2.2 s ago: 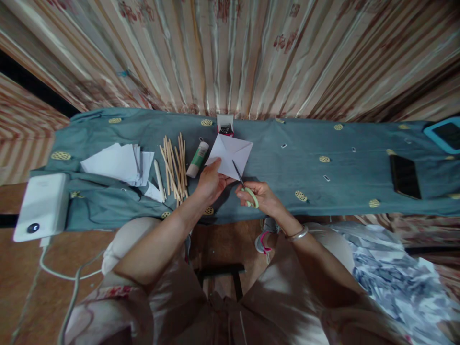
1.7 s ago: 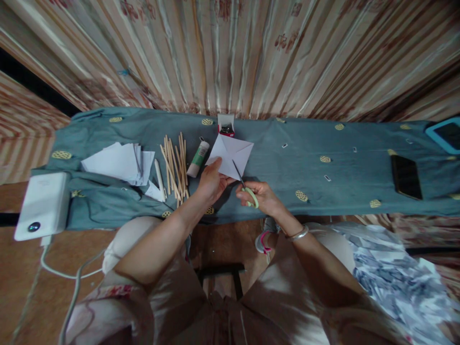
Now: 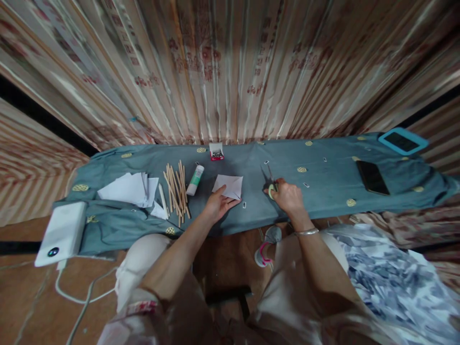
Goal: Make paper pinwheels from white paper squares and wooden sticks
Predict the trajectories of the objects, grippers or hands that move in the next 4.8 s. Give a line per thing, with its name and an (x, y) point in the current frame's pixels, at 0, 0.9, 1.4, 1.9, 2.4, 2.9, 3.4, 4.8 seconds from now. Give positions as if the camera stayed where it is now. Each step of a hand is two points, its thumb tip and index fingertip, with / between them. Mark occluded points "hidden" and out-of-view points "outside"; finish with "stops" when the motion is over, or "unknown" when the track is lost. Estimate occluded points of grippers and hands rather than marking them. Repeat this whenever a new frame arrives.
green and white glue stick: (196, 178) (196, 178) (196, 178) (196, 178) (196, 178) (197, 177) (203, 173) (242, 164)
left hand: (227, 186)/(231, 184) (222, 210)/(216, 203) (221, 206)/(226, 195) (221, 204)/(224, 195) (221, 206)/(225, 197) (200, 187)/(192, 175) (199, 182)/(199, 175) (223, 198)/(226, 188)
right hand: (268, 189)/(276, 185) (268, 179)/(267, 177) (227, 187)/(231, 173) (234, 187)/(233, 174) (245, 184)/(238, 175) (242, 180)/(241, 173) (240, 175)/(239, 172) (236, 167)/(238, 171)

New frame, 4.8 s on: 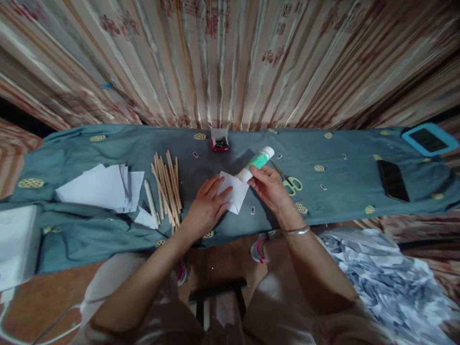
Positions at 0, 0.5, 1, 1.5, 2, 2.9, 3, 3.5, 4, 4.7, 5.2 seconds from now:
green and white glue stick: (257, 163) (251, 169) (249, 171) (245, 172) (239, 171) (232, 176) (232, 176) (233, 180) (237, 181) (240, 178) (239, 175)
left hand: (228, 202)/(231, 189) (232, 213)/(231, 194) (237, 221)/(238, 200) stops
right hand: (250, 168)/(249, 170) (239, 178)/(246, 179) (235, 179)/(243, 180) (232, 182)/(241, 181) (227, 183)/(238, 181) (223, 187)/(230, 183) (222, 189)/(230, 184) (224, 193)/(231, 186) (228, 193)/(235, 187) (229, 190)/(238, 184) (228, 186)/(235, 182)

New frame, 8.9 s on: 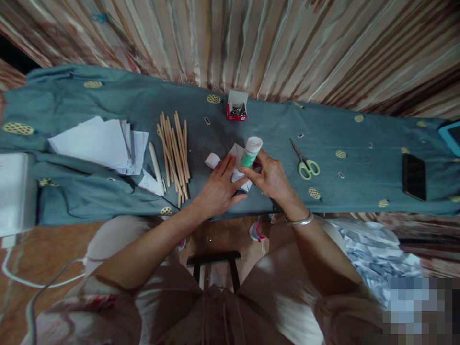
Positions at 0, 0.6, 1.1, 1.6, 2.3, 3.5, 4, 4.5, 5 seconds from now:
green and white glue stick: (250, 153) (294, 138) (280, 139) (257, 146) (255, 147) (221, 136) (216, 136) stops
white glue stick cap: (212, 160) (212, 160) (212, 158) (222, 158) (223, 157) (201, 146) stops
left hand: (245, 197)/(249, 178) (246, 195)/(250, 174) (215, 164)/(211, 156) (224, 164)/(223, 152) (227, 165)/(224, 153) (212, 148)/(209, 140) (235, 178)/(234, 160) (238, 181)/(237, 179) (239, 188)/(237, 187)
right hand: (238, 168)/(245, 163) (288, 136)/(285, 142) (277, 136)/(273, 140) (256, 144)/(254, 147) (251, 147)/(250, 149) (251, 143)/(249, 143) (257, 173)/(248, 168) (257, 181)/(248, 173) (248, 187)/(245, 185)

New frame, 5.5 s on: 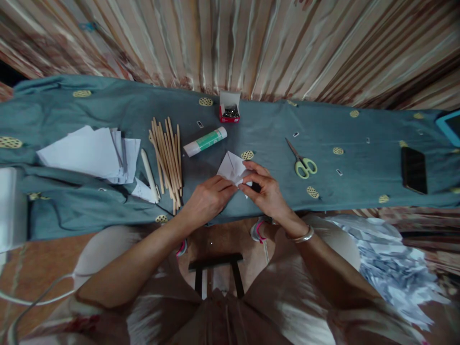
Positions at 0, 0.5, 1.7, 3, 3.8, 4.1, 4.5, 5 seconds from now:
white paper square with diagonal cuts: (234, 172) (235, 171) (234, 171) (228, 175) (232, 183) stops
left hand: (233, 193)/(236, 191) (234, 192)/(238, 191) (233, 192)/(238, 191) (232, 198)/(230, 191) (229, 205)/(227, 203) stops
right hand: (240, 186)/(240, 186) (240, 186)/(241, 182) (246, 187)/(232, 181) (250, 184)/(238, 176) (239, 207)/(241, 194) (240, 204)/(238, 195) (232, 198)/(232, 200) (231, 194)/(232, 193)

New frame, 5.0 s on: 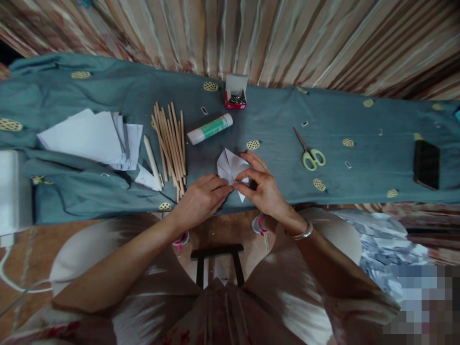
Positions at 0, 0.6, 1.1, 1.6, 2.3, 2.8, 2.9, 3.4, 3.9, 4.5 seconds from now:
left hand: (229, 194)/(232, 191) (230, 193)/(235, 191) (230, 192)/(235, 191) (228, 191)/(229, 192) (222, 181)/(226, 179) (231, 191)/(228, 190) (231, 193)/(228, 193) (232, 200)/(233, 198) stops
right hand: (235, 184)/(236, 183) (237, 183)/(236, 183) (241, 183)/(231, 180) (233, 185)/(224, 186) (259, 179)/(245, 173) (254, 188)/(240, 179) (249, 192)/(241, 184) (243, 186)/(240, 188) (240, 183)/(239, 186) (239, 183)/(240, 185)

